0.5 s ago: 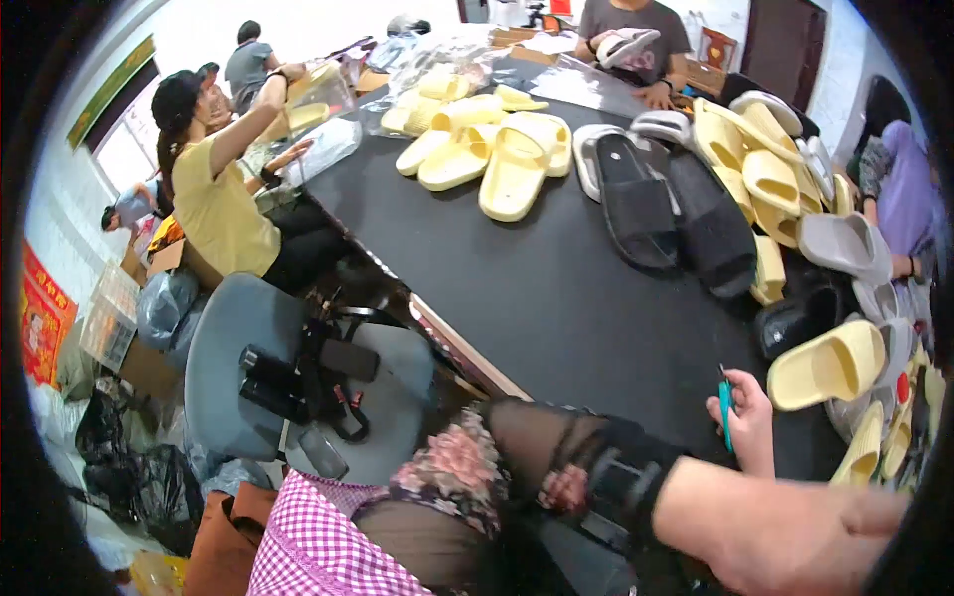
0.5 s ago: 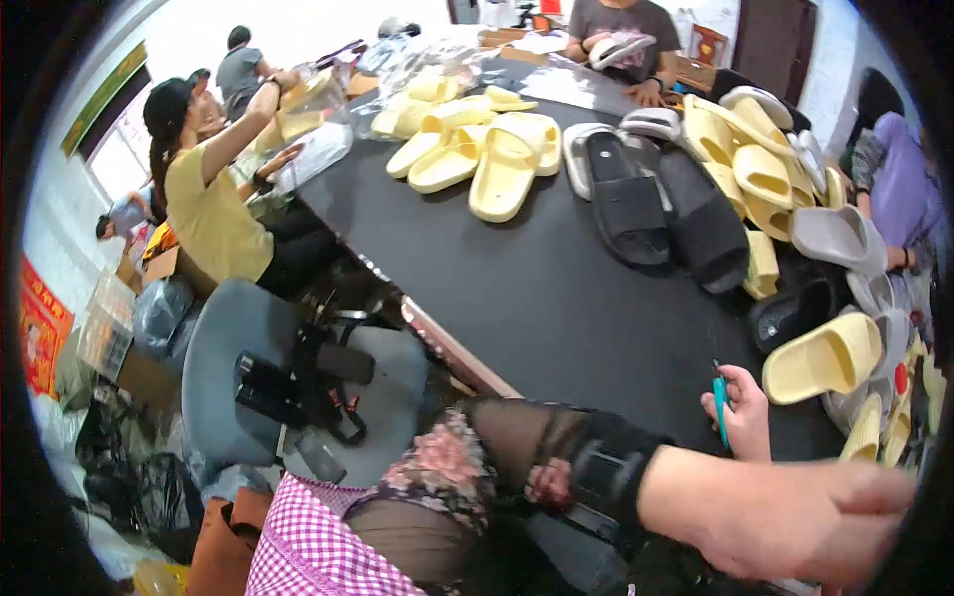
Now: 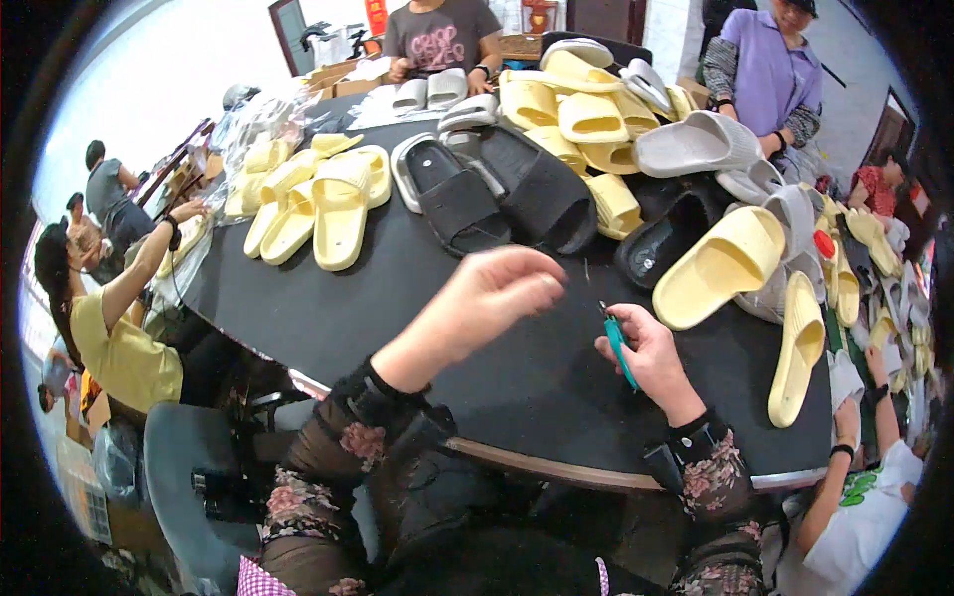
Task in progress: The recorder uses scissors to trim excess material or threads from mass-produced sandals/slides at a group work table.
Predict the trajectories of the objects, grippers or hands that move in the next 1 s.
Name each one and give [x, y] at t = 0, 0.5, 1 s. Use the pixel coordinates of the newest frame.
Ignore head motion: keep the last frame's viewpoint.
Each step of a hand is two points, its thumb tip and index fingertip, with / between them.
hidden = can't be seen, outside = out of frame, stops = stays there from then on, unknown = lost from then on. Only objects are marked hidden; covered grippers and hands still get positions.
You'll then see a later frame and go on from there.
black slide sandal: [453, 198] [452, 203] [510, 268]
left hand: [550, 285]/[560, 280] [463, 192]/[447, 174] [529, 228]/[519, 203]

